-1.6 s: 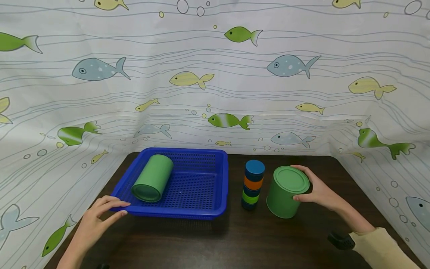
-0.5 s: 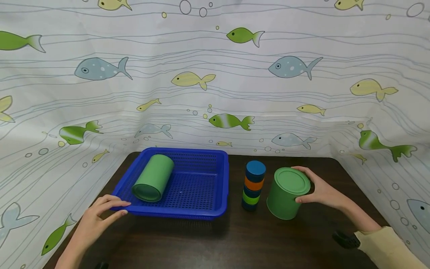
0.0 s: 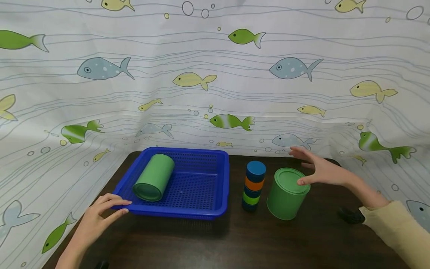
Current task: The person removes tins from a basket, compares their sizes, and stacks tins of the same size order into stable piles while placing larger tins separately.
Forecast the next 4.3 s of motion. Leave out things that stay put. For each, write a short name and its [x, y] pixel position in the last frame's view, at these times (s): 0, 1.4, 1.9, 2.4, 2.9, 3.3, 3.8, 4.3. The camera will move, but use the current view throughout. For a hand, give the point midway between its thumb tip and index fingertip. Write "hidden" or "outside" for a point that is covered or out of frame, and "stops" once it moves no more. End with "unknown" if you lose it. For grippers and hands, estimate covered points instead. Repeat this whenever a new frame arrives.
left hand: [122, 210] [116, 210] stops
right hand: [292, 164] [192, 142] [164, 155] [145, 178] [140, 192] [141, 194] [146, 192] [145, 192]

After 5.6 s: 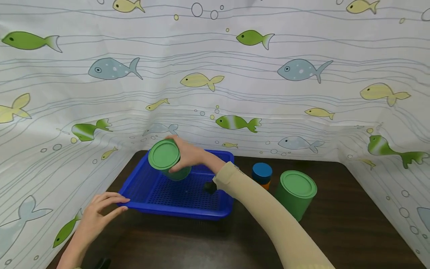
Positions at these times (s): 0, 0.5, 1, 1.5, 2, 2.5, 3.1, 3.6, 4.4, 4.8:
large green tin: [170, 160] [178, 143] [202, 130] [229, 121] [254, 115] [287, 119] [329, 125] [353, 145] [340, 180] [336, 189]
right hand: [161, 154] [174, 129] [200, 114] [229, 105] [258, 99] [294, 103] [341, 111] [366, 131] [351, 170] [346, 178]

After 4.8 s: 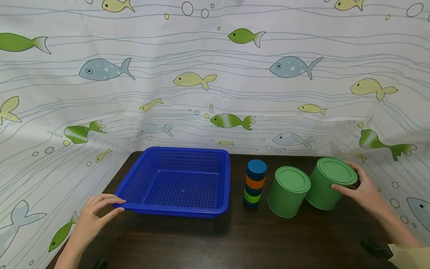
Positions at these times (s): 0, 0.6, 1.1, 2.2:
large green tin: [329, 184] [326, 190] [325, 194] [326, 194]
right hand: [339, 173] [334, 178] [333, 183] [333, 184]

